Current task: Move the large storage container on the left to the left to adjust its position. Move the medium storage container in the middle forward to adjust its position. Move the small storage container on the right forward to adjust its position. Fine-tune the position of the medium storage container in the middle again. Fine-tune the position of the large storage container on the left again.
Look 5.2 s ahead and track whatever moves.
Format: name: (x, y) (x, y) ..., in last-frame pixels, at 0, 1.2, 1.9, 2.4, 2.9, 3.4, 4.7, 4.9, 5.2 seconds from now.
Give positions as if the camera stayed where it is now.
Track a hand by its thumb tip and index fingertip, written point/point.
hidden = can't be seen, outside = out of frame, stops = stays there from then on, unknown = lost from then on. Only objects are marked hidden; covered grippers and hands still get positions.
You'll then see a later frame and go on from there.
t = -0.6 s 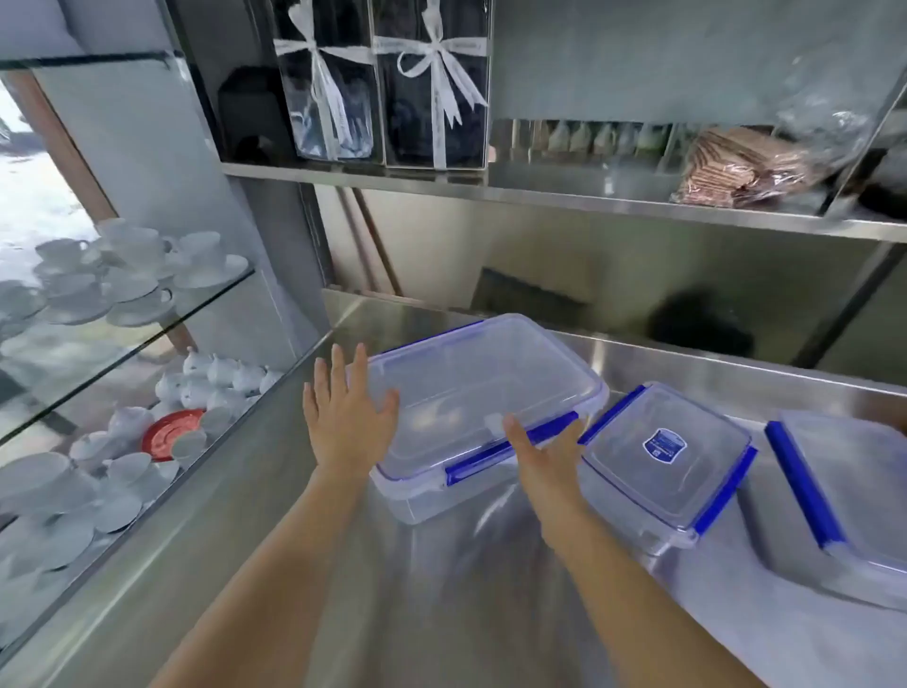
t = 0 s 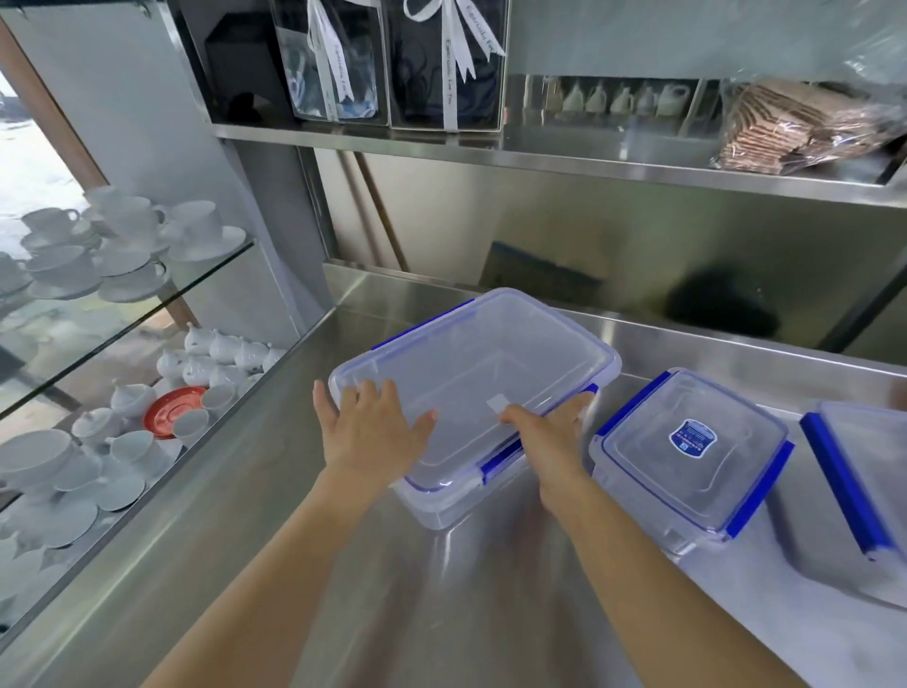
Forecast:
large clear container with blue clips: (475, 394) (433, 386) stops
clear blue-clip container with blue label: (692, 454) (682, 451) (676, 429) (681, 426) (683, 425) (683, 425) (713, 429) stops
small plain clear container with blue clips: (867, 489) (867, 489) (867, 489) (867, 489) outside outside outside stops
left hand: (426, 403)/(384, 391) (644, 361)/(631, 335) (666, 447)/(637, 408) (673, 445)/(639, 403) outside/(857, 462) outside/(855, 465) (691, 439)/(639, 404) (666, 369)/(647, 349) (459, 346)/(406, 330)
right hand: (504, 409)/(569, 386) (707, 403)/(735, 393) (706, 428)/(715, 406) (731, 417)/(744, 408) outside outside (745, 450)/(776, 428) (720, 414)/(738, 388) (578, 408)/(598, 384)

